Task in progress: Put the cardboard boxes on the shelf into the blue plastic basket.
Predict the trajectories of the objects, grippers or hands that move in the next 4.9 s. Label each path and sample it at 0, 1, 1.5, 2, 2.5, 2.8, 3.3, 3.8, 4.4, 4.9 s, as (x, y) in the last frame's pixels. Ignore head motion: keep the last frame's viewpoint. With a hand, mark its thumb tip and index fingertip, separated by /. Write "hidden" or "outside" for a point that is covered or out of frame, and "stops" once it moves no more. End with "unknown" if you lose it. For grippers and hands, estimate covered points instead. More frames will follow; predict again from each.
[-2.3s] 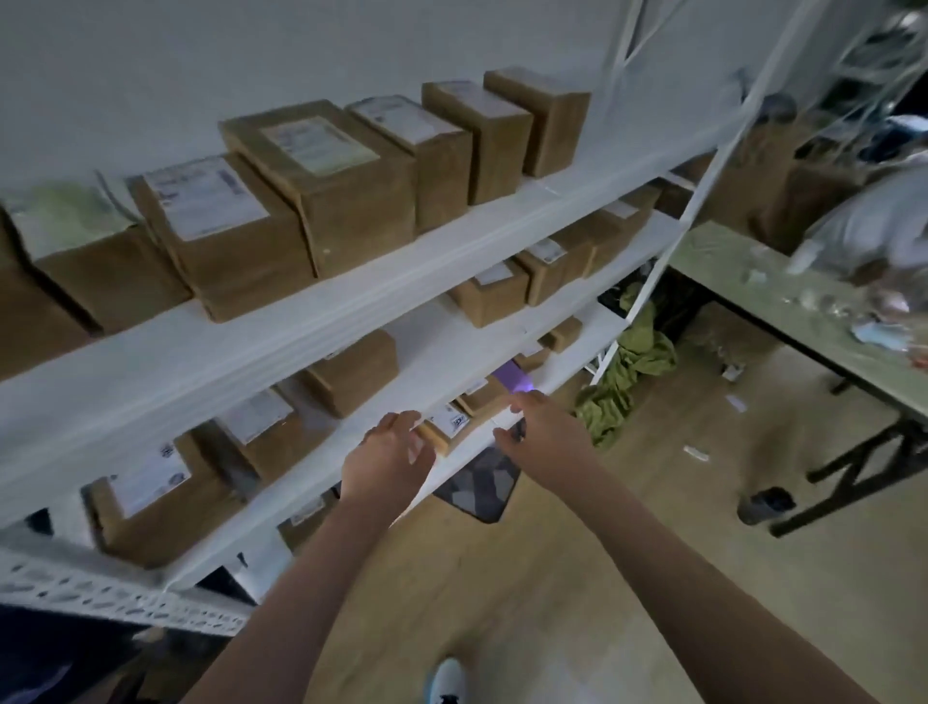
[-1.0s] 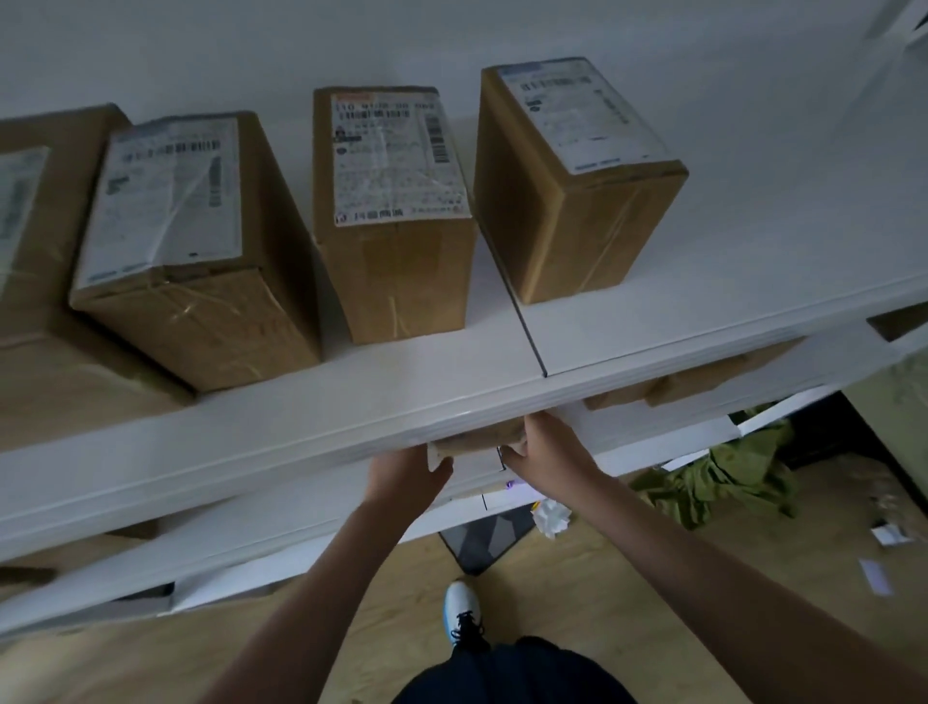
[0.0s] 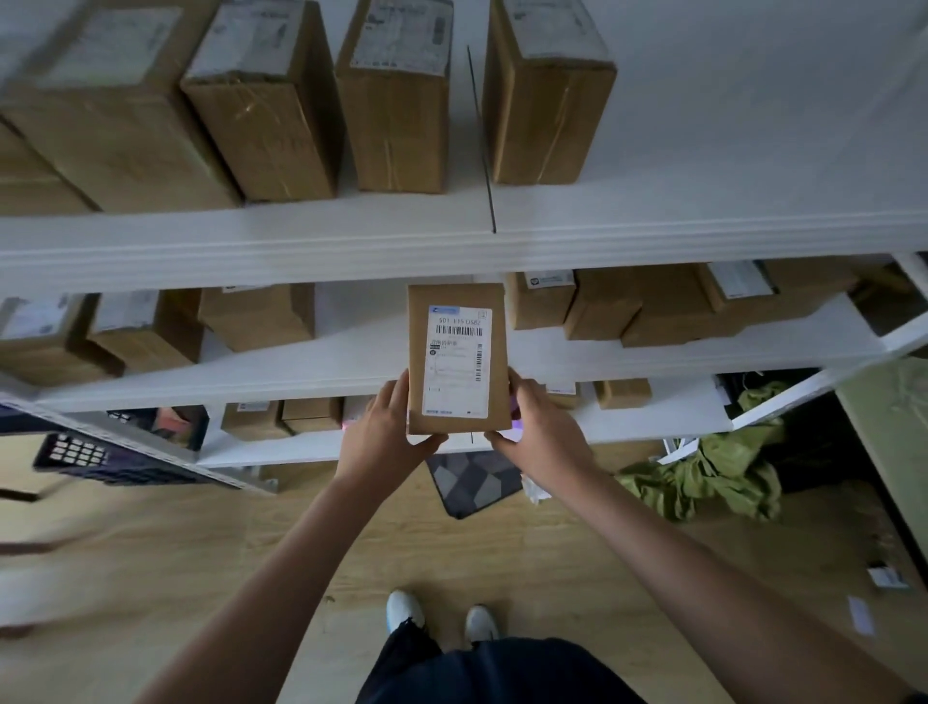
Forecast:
wide cardboard box with blue-logo label: (458, 359) (400, 352) (370, 328) stops
narrow cardboard box with taped black-logo label: (541, 298) (541, 298) (541, 298) (541, 298) (541, 298) (545, 307) (542, 328) (534, 327) (535, 370) (508, 332)
left hand: (447, 437)/(417, 373) (397, 421)/(374, 374) (358, 367)/(340, 361) (422, 386)/(416, 389) (513, 337)/(494, 312) (530, 340)/(512, 310) (529, 404)/(515, 371) (524, 371)/(510, 339) (519, 436)/(496, 373) (491, 382)/(477, 324)
right hand: (489, 437)/(507, 371) (434, 415)/(445, 367) (410, 354)/(419, 331) (519, 364)/(532, 341) (558, 328)/(572, 307) (555, 325)/(567, 315) (557, 395)/(563, 369) (530, 371)/(543, 325) (541, 431)/(565, 353) (509, 383)/(517, 342)

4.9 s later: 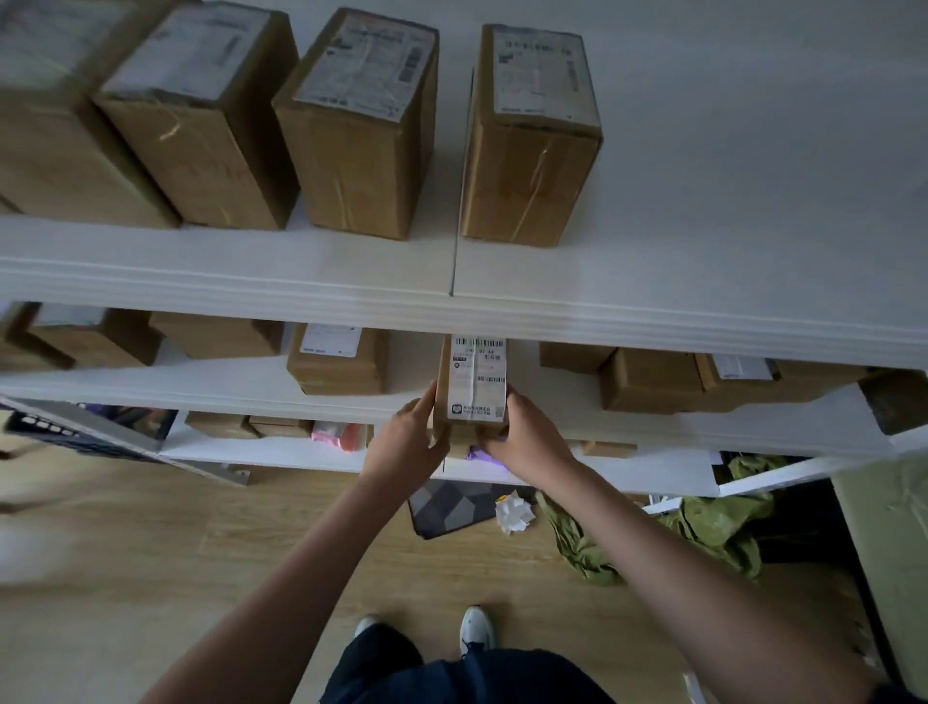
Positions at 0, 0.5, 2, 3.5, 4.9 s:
narrow cardboard box with taped black-logo label: (473, 386) (421, 368) (415, 361) stops
cardboard box with large handwritten characters on its label: (574, 356) hidden (577, 365) (529, 388) (527, 379)
left hand: (449, 435)/(443, 370) (391, 394)/(393, 388) (548, 369)/(541, 357) (502, 440)/(491, 408) (503, 415)/(487, 376)
right hand: (469, 438)/(487, 392) (428, 391)/(448, 375) (587, 373)/(598, 377) (563, 449)/(571, 416) (537, 410)/(550, 358)

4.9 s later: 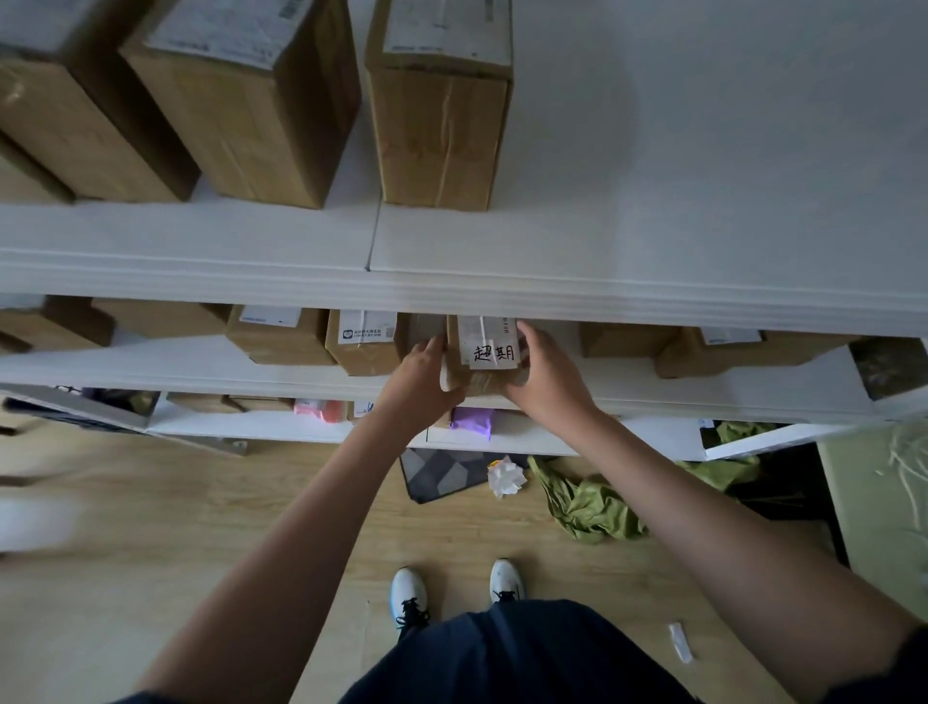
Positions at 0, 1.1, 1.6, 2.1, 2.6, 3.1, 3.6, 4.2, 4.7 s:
cardboard box with large handwritten characters on its label: (484, 353) (387, 361) (57, 513) outside outside outside outside outside outside
left hand: (463, 390)/(448, 350) (395, 454)/(369, 402) (50, 655)/outside outside outside outside outside outside outside
right hand: (496, 384)/(511, 329) (427, 441)/(418, 372) (95, 612)/(51, 523) outside outside outside outside outside outside

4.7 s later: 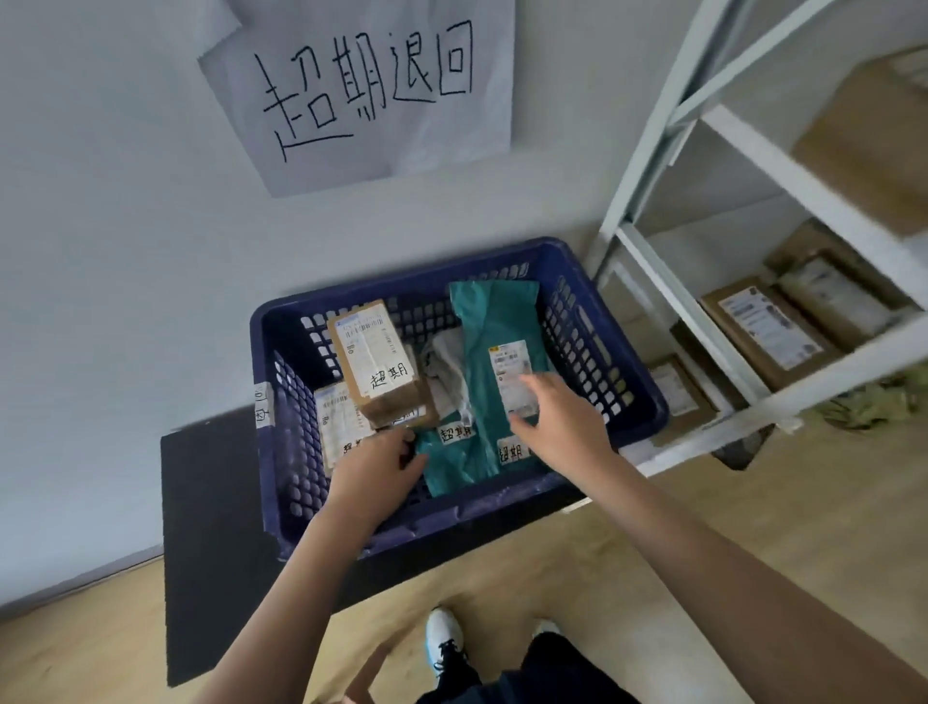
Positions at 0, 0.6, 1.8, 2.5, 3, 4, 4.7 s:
left hand: (425, 449)/(416, 434) (872, 536)/(842, 498) outside outside outside outside outside
right hand: (510, 411)/(519, 375) outside outside outside outside outside outside

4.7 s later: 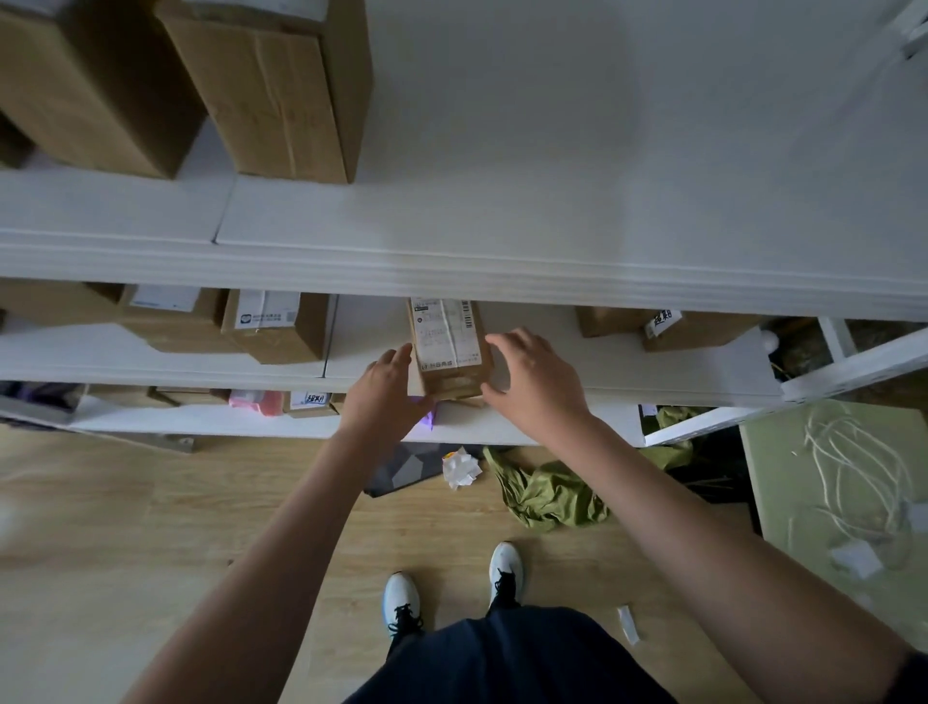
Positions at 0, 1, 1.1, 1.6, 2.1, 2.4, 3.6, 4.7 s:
small cardboard box with densely printed label: (448, 345) (478, 354) (459, 354) (360, 329) stops
small cardboard box with taped blue-logo label: (612, 319) (612, 319) (612, 319) (612, 319) (612, 319) (612, 319) (612, 348) (579, 372)
left hand: (436, 399)/(415, 350) (462, 416)/(447, 366) (445, 414)/(431, 367) (355, 371)/(334, 345) (377, 394)/(368, 387) (488, 386)/(487, 379) (585, 382)/(569, 360) (544, 436)/(538, 386)
right hand: (483, 383)/(488, 336) (492, 415)/(510, 362) (475, 411)/(491, 363) (378, 365)/(395, 327) (506, 385)/(521, 350) (613, 382)/(632, 354) (621, 391)/(628, 371) (577, 438)/(609, 384)

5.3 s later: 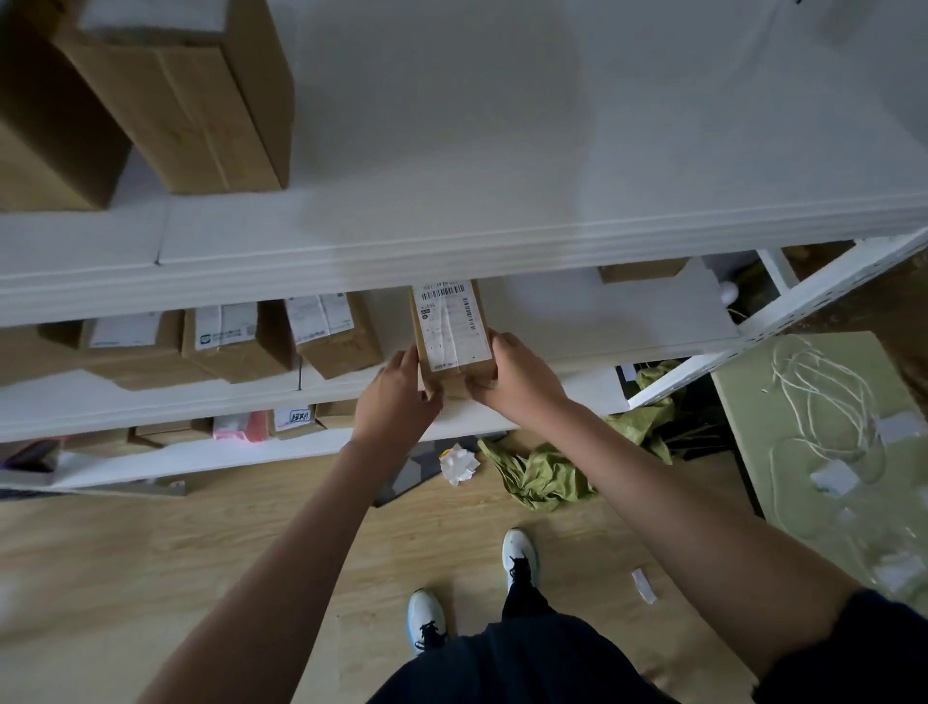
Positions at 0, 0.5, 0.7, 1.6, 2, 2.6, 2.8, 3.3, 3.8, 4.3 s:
small cardboard box with taped blue-logo label: (452, 334) (404, 325) stops
cardboard box with small handwritten sticker: (644, 270) (644, 270) (647, 271) (664, 274) (671, 275) (602, 319) (585, 321) (606, 312) (684, 302) (700, 291)
left hand: (438, 388)/(426, 355) (391, 358)/(373, 350) (391, 376)/(381, 374) (608, 297)/(579, 289) (627, 298)/(600, 286) (569, 398)/(543, 357) (548, 390)/(530, 356) (567, 364)/(549, 324) (645, 326)/(628, 276) (655, 332)/(642, 282)
right hand: (466, 383)/(478, 338) (419, 347)/(433, 318) (448, 358)/(453, 313) (683, 300)/(700, 286) (674, 291)/(690, 285) (620, 385)/(633, 360) (606, 380)/(625, 323) (633, 352)/(647, 313) (689, 349)/(694, 327) (697, 330)/(706, 284)

